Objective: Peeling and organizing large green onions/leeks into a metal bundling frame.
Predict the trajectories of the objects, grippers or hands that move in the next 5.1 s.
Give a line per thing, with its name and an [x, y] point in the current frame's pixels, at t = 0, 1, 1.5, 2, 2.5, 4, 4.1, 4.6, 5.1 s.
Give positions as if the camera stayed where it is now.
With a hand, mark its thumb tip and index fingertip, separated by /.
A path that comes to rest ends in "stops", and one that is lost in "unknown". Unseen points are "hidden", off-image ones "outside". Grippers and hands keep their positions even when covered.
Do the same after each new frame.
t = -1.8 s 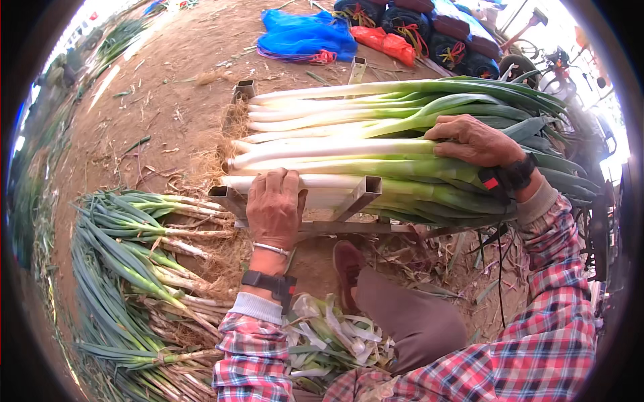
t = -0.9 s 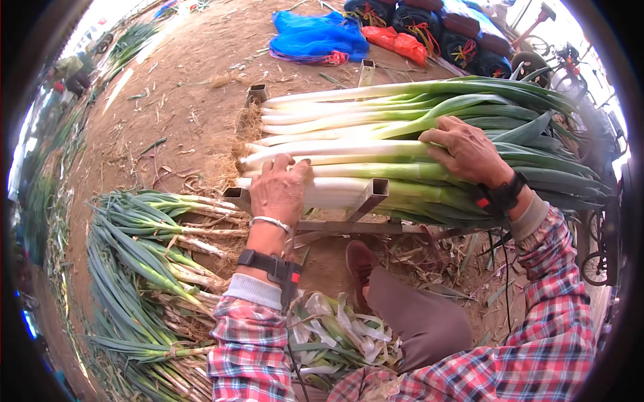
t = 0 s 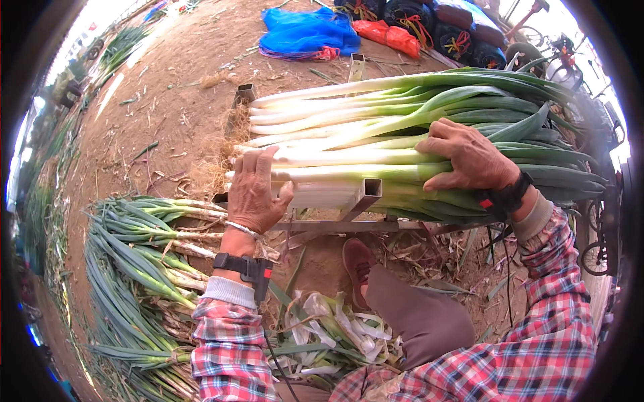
left hand: [284, 181]/[278, 152] [309, 173]/[288, 153] [328, 306]/[316, 277] [228, 364]/[229, 360] [198, 352]/[201, 353] unknown
right hand: [429, 174]/[426, 151] [451, 180]/[452, 134] [454, 174]/[437, 144] [236, 321]/[239, 316] [236, 316]/[242, 311] outside outside outside outside

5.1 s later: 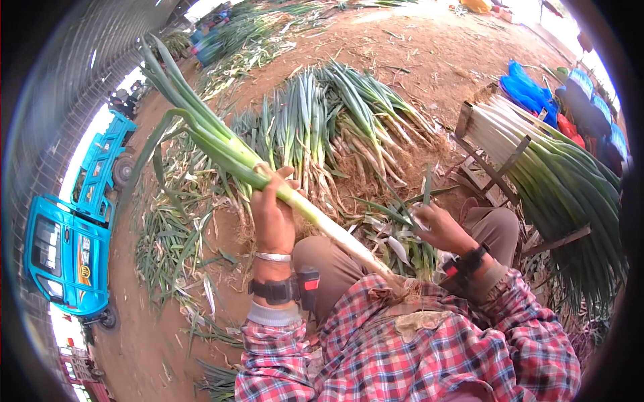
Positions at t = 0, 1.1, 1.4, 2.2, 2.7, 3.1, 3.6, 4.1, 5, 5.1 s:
large green onion with a drooping leaf: [257, 175] [281, 182] [283, 190] [294, 193] [263, 196] [268, 187] [277, 187] [234, 213] [211, 252] [214, 256]
left hand: [272, 175]/[278, 165] [274, 177]/[288, 171] [271, 179]/[293, 177] [280, 171]/[288, 165] [231, 186]/[252, 168] [252, 182]/[264, 168] [266, 186]/[277, 174] [199, 194]/[225, 180] [148, 240]/[167, 223] [150, 245]/[168, 226]
right hand: [417, 231]/[416, 216] [323, 230]/[322, 212] [312, 221]/[316, 207] [355, 248]/[360, 246] [327, 240]/[322, 218] [305, 230]/[312, 214] [329, 239]/[330, 230] [420, 268]/[423, 261] [330, 259]/[327, 243] [327, 262]/[326, 248]

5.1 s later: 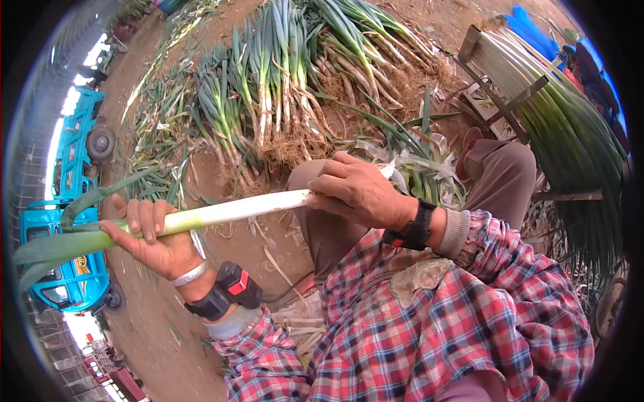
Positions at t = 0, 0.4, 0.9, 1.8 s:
large green onion with a drooping leaf: [173, 223] [177, 233] [158, 205] [175, 210]
left hand: [102, 229]/[117, 197] [102, 251]/[113, 206] [123, 214]/[128, 181] [112, 227]/[126, 187]
right hand: [320, 204]/[316, 187] [324, 210]/[322, 198] [306, 208]/[308, 192] [299, 211]/[303, 197]

